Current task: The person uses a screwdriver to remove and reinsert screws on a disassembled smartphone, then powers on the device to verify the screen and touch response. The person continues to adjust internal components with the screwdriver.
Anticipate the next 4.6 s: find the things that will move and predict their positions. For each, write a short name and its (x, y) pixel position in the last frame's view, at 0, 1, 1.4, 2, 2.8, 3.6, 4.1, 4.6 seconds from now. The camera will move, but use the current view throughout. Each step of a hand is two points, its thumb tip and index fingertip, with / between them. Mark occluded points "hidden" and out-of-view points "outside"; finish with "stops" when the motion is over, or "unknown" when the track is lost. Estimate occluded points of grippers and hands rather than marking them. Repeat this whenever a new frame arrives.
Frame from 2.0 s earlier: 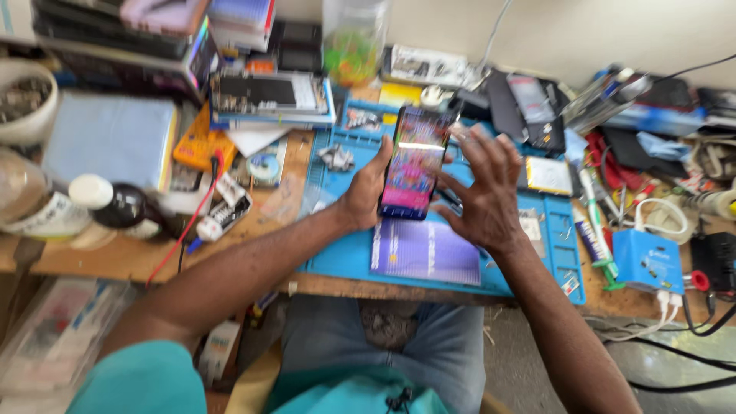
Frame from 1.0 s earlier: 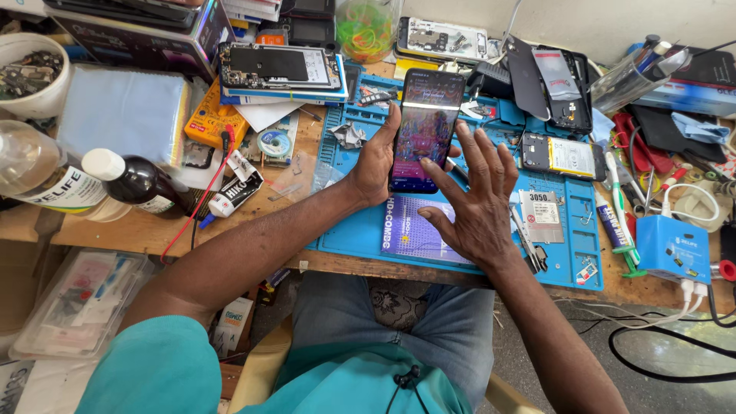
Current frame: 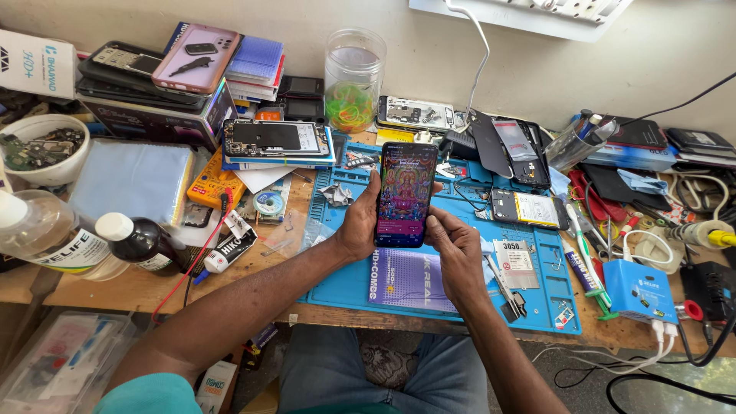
right hand: (429, 219)/(418, 206) (449, 229)/(449, 207) (445, 234)/(448, 213) (422, 218)/(449, 173) (420, 251)/(433, 218) (396, 276)/(403, 241) (392, 280)/(400, 241) (401, 274)/(411, 241)

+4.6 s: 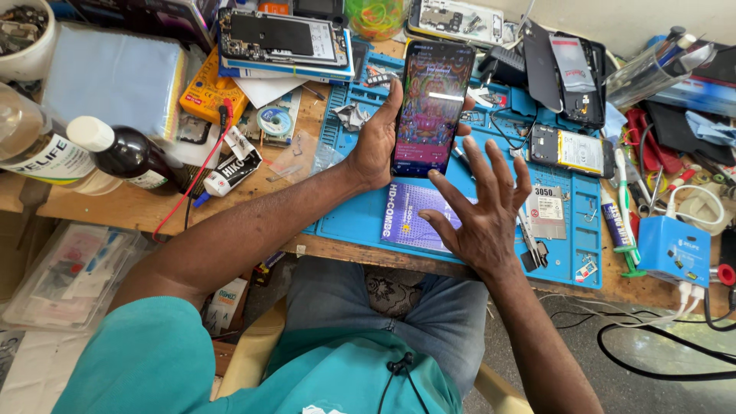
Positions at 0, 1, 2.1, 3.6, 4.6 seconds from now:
black smartphone with open back: (431, 109) (435, 123) (467, 119) (436, 140) (438, 142)
left hand: (393, 81)/(455, 85) (427, 95)/(439, 82) (439, 136)/(452, 121) (454, 172)/(445, 100) (455, 176)/(445, 99)
right hand: (416, 212)/(430, 177) (447, 153)/(446, 139) (467, 155)/(467, 136) (463, 148)/(461, 147) (465, 152)/(463, 150)

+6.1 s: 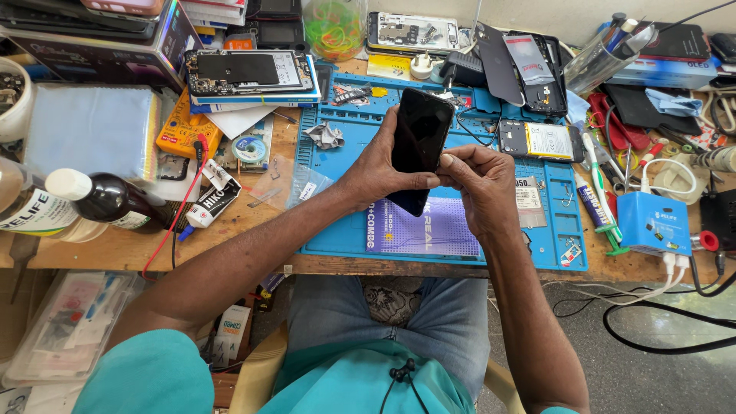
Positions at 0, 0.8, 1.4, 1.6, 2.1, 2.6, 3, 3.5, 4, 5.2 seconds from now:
black smartphone with open back: (419, 149) (417, 149) (417, 146) (414, 144) (414, 138) (414, 137) (413, 137) (415, 138) (415, 138) (407, 129)
left hand: (436, 184)/(418, 109) (391, 112)/(414, 105) (392, 110)/(413, 106) (387, 108)/(411, 103) (385, 106)/(408, 101) (387, 103)/(408, 100) (386, 105)/(408, 99) (385, 106)/(406, 99) (386, 106)/(407, 100) (371, 96)/(390, 90)
right hand: (445, 159)/(441, 156) (456, 145)/(463, 120) (434, 166)/(448, 130) (429, 162)/(444, 121) (416, 175)/(425, 131) (423, 201)/(430, 174) (420, 194)/(430, 155) (408, 189)/(417, 145) (419, 177)/(435, 138) (435, 188)/(439, 156)

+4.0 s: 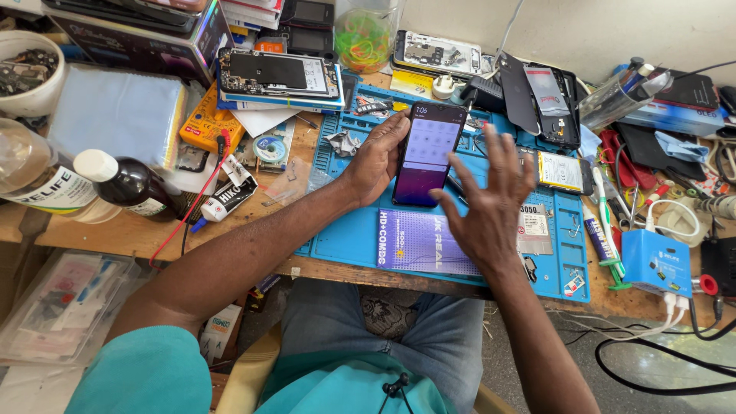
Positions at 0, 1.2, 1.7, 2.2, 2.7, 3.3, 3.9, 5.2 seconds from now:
black smartphone with open back: (429, 155) (423, 145) (455, 188) (413, 235) (417, 239) stops
black and silver precision screwdriver: (458, 189) (458, 189) (458, 189) (458, 189) (458, 189) (447, 175) (531, 212) (502, 225)
left hand: (405, 121)/(425, 117) (391, 110)/(410, 106) (386, 140)/(422, 146) (384, 266)/(399, 207) (396, 266)/(424, 231) (406, 269)/(433, 240) (424, 272)/(445, 242) (435, 247)/(456, 210)
right hand: (430, 193)/(449, 157) (444, 206)/(451, 175) (496, 237)/(492, 215) (470, 280)/(460, 265) (527, 259)/(531, 254) (435, 175)/(439, 165) (509, 215)/(584, 186) (478, 219)/(502, 193)

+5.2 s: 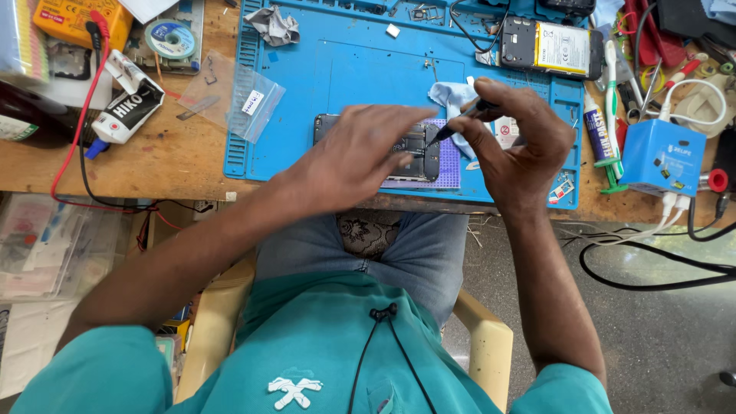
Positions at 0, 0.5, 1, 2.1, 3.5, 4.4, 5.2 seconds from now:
black and silver precision screwdriver: (462, 118) (468, 105) (462, 108) (464, 110) (469, 99) (466, 79) (462, 89)
left hand: (405, 158)/(428, 110) (448, 131)/(474, 52) (450, 144)/(495, 56) (451, 147)/(471, 90) (406, 146)/(406, 123) (451, 107)/(480, 55) (452, 118)/(476, 74)
right hand: (453, 120)/(481, 82) (452, 112)/(478, 67) (456, 107)/(477, 65) (448, 124)/(484, 75) (452, 109)/(499, 60) (454, 90)/(487, 35) (455, 97)/(482, 41)

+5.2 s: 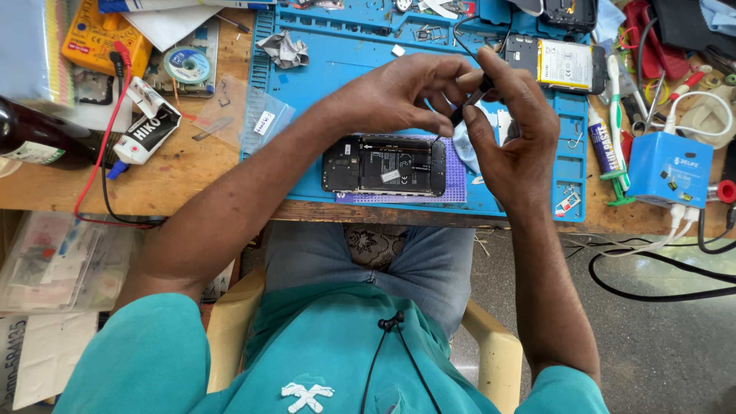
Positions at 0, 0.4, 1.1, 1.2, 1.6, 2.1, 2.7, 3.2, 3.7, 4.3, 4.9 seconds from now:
black and silver precision screwdriver: (467, 106) (469, 106) (466, 105) (464, 107) (473, 106) (476, 108) (525, 110) (493, 126) (484, 120) (475, 116) (479, 110)
left hand: (457, 133)/(480, 90) (456, 129)/(471, 97) (460, 134)/(468, 93) (461, 144)/(458, 98) (460, 142)/(481, 104) (428, 143)/(426, 137) (359, 99)/(369, 96) (422, 169)/(436, 131) (416, 177)/(427, 141) (458, 133)/(496, 77) (470, 129)/(504, 66)
right hand: (460, 112)/(485, 60) (454, 118)/(484, 61) (454, 123)/(489, 66) (461, 124)/(492, 62) (461, 120)/(496, 68) (464, 120)/(514, 67) (504, 127)/(588, 90) (478, 131)/(535, 93) (469, 126)/(516, 86) (464, 125)/(499, 73) (464, 119)/(503, 70)

